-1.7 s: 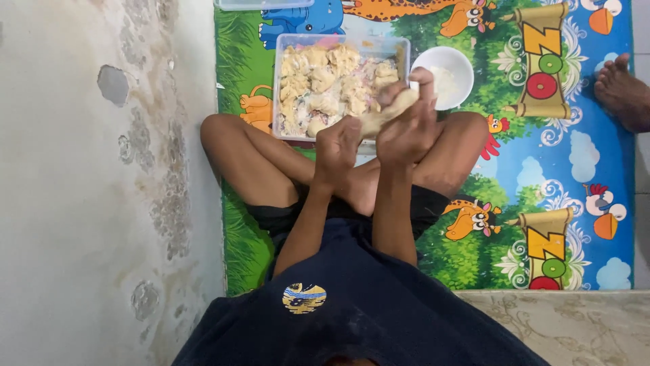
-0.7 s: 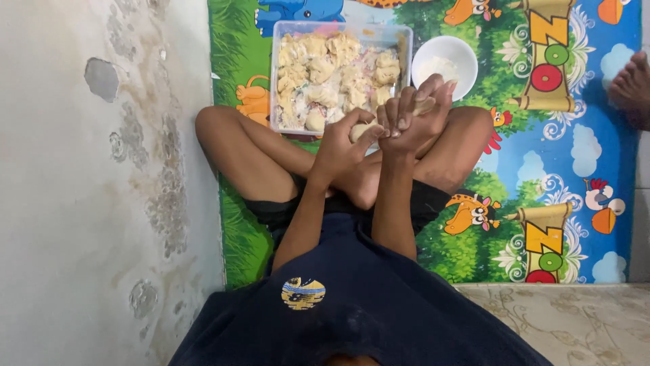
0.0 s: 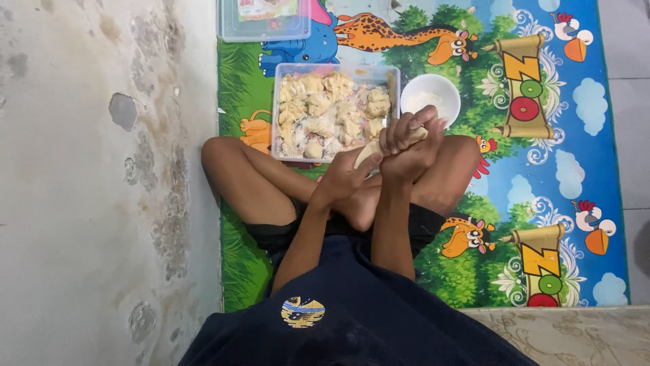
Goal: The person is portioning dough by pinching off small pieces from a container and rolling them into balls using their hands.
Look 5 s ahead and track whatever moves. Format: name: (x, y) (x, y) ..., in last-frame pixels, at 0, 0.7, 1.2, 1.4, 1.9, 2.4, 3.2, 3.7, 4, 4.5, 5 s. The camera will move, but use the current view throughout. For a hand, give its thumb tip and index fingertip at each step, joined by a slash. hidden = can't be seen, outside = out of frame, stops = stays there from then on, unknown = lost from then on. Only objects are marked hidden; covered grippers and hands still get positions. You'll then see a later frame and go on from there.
piece of pale yellow dough: (384, 145) (340, 144) (351, 151) (357, 164) (364, 143) (355, 140) (374, 125) (385, 129) (344, 123) (362, 131) (370, 128)
left hand: (378, 154)/(372, 168) (334, 153)/(354, 143) (356, 175)/(353, 164) (363, 181)/(357, 175) (357, 150)/(358, 140) (333, 143)/(350, 153) (353, 136)/(360, 134) (367, 141)/(373, 120) (322, 127)/(341, 138) (344, 119)/(360, 123) (363, 120)/(363, 136)
right hand: (450, 126)/(418, 129) (376, 138)/(358, 90) (391, 114)/(373, 115) (428, 119)/(412, 120) (440, 128)/(414, 112) (407, 132)/(384, 98) (416, 114)/(402, 89) (436, 112)/(415, 112) (367, 110)/(346, 104) (408, 103)/(394, 120) (405, 103)/(394, 123)

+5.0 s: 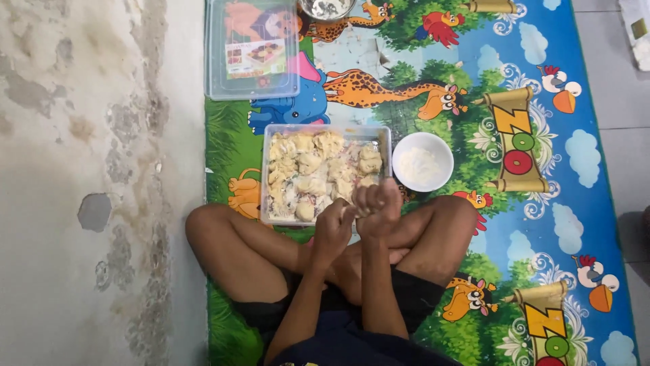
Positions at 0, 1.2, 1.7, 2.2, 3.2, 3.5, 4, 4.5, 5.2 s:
piece of pale yellow dough: (357, 211) (364, 221) (367, 209) (367, 202) (366, 203) (362, 200) (350, 193) (365, 198) (354, 189)
left hand: (350, 206)/(351, 218) (367, 223)/(365, 212) (364, 219)/(359, 208) (360, 216)/(357, 210) (335, 204)/(350, 217) (344, 206)/(350, 210) (327, 208)/(337, 206) (347, 216)/(347, 201) (333, 209)/(335, 201)
right hand: (393, 187)/(383, 205) (401, 184)/(391, 200) (428, 182)/(410, 201) (411, 175)/(393, 173) (420, 187)/(390, 188) (395, 176)/(373, 181) (379, 179)/(365, 158) (419, 188)/(393, 176) (383, 174)/(366, 175)

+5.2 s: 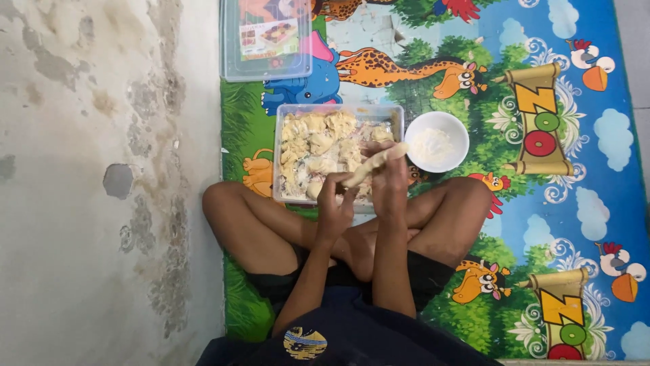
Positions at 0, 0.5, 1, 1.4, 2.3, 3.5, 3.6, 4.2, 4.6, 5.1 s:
piece of pale yellow dough: (373, 165) (372, 167) (368, 190) (339, 191) (368, 182) (363, 186) (363, 177) (365, 176) (381, 186) (372, 188)
left hand: (351, 186)/(354, 177) (352, 181)/(346, 183) (354, 187)/(361, 186) (317, 183)/(331, 197) (362, 196)/(359, 175) (351, 187)/(353, 176) (352, 185)/(347, 172) (361, 188)/(352, 179) (364, 196)/(363, 179) (367, 198)/(364, 181)
right hand: (403, 149)/(385, 151) (423, 151)/(396, 137) (429, 167)/(400, 178) (344, 183)/(318, 153) (411, 170)/(380, 171) (389, 161)/(369, 148) (399, 154)/(380, 157) (402, 150)/(386, 147) (424, 155)/(404, 150) (433, 157)/(411, 164)

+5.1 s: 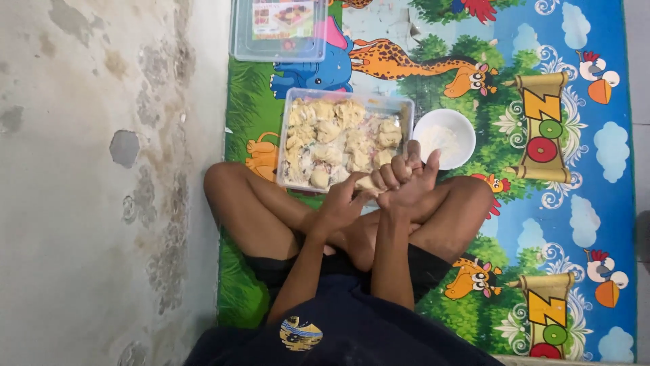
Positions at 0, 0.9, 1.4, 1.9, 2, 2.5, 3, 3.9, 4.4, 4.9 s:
piece of pale yellow dough: (376, 182) (369, 179) (364, 191) (352, 173) (342, 153) (326, 148) (405, 167) (356, 171) (336, 175) (363, 184)
left hand: (369, 192)/(368, 174) (358, 181)/(358, 180) (366, 189)/(370, 172) (338, 167)/(348, 167) (330, 152)/(340, 138) (340, 142)/(330, 147) (371, 183)/(390, 162) (351, 191)/(352, 141) (360, 165)/(351, 177) (351, 184)/(393, 161)
right hand: (439, 155)/(416, 160) (427, 148)/(405, 156) (429, 176)/(409, 190) (365, 153)/(359, 143) (363, 151)/(356, 142) (398, 152)/(397, 142) (395, 153)/(391, 147) (383, 151)/(370, 119) (421, 174)/(409, 119) (419, 151)/(386, 119)

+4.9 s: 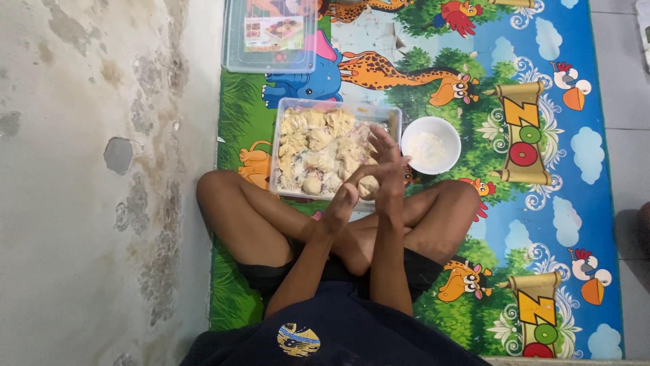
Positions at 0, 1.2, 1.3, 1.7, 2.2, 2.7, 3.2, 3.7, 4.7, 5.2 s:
piece of pale yellow dough: (355, 188) (344, 181) (342, 181) (356, 201) (350, 203) (345, 205) (356, 215) (367, 224) (349, 233) (341, 208)
left hand: (344, 187)/(383, 165) (335, 173)/(342, 144) (311, 172)/(331, 136) (339, 191)/(353, 158) (295, 175)/(312, 159) (336, 215)/(332, 165) (315, 183)/(311, 147) (359, 222)/(352, 196) (342, 203)/(345, 179) (325, 187)/(327, 149)
right hand: (407, 154)/(375, 126) (348, 166)/(354, 123) (347, 165)/(355, 120) (361, 184)/(370, 128) (308, 212)/(327, 154) (350, 175)/(353, 136) (345, 239)/(329, 179) (365, 209)/(387, 161) (332, 254)/(326, 202) (337, 217)/(363, 161)

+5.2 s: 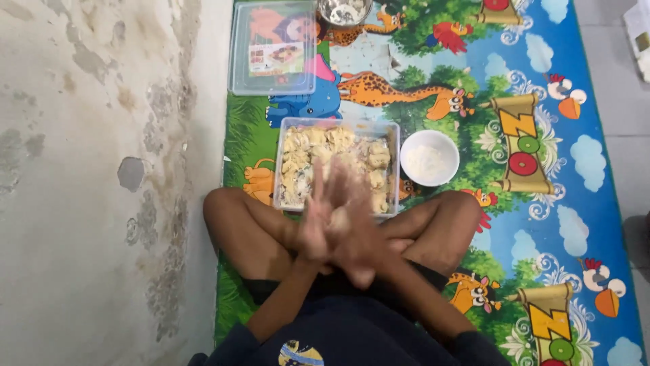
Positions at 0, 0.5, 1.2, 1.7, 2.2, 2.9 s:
piece of pale yellow dough: (338, 221) (350, 239) (350, 231) (338, 232) (338, 239) (339, 250)
left hand: (323, 200)/(325, 164) (340, 235)/(331, 182) (340, 219)/(335, 198) (319, 208)/(324, 185) (330, 246)/(330, 214) (344, 230)/(346, 207)
right hand: (335, 229)/(358, 175) (346, 258)/(362, 194) (351, 228)/(374, 168) (343, 216)/(347, 172) (330, 259)/(336, 209) (340, 250)/(338, 205)

